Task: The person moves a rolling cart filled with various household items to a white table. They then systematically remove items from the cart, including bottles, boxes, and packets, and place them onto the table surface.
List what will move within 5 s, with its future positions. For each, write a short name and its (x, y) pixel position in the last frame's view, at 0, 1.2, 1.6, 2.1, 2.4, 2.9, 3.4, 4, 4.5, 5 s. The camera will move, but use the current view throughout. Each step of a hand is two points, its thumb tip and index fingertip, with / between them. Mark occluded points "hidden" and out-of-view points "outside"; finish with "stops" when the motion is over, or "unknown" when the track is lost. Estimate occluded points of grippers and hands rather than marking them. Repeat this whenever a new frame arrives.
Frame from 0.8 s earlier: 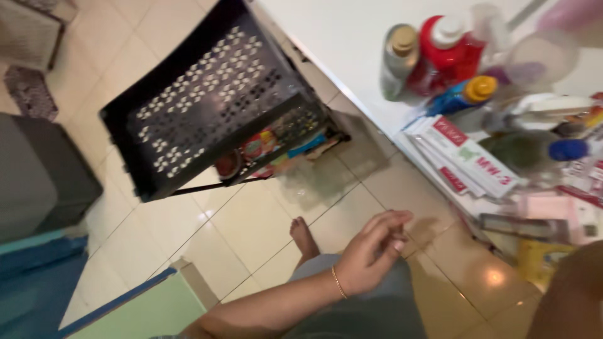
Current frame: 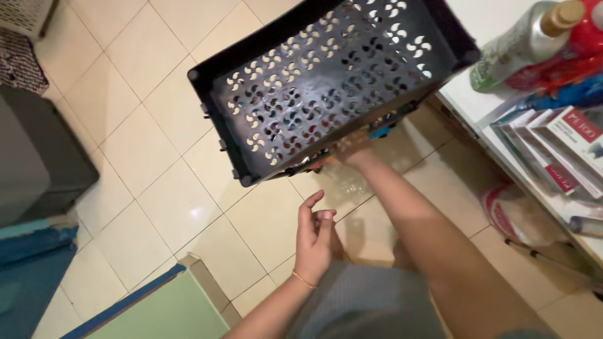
small red snack packet: hidden (463, 170) outside outside outside hidden hidden hidden hidden outside
left hand: (329, 216)/(321, 195) (363, 200)/(360, 182) (415, 205)/(411, 186) (471, 207)/(465, 187) (468, 205)/(463, 185) (349, 161)/(324, 145) (295, 107)/(291, 106) (305, 102)/(304, 105) (320, 128)/(318, 132) (348, 131)/(356, 126)
right hand: (333, 146)/(333, 133) (439, 172)/(451, 164) (598, 237)/(599, 234) outside outside (581, 226)/outside (468, 208)/(503, 198) (473, 205)/(507, 192) (461, 207)/(491, 194) (408, 185)/(433, 157)

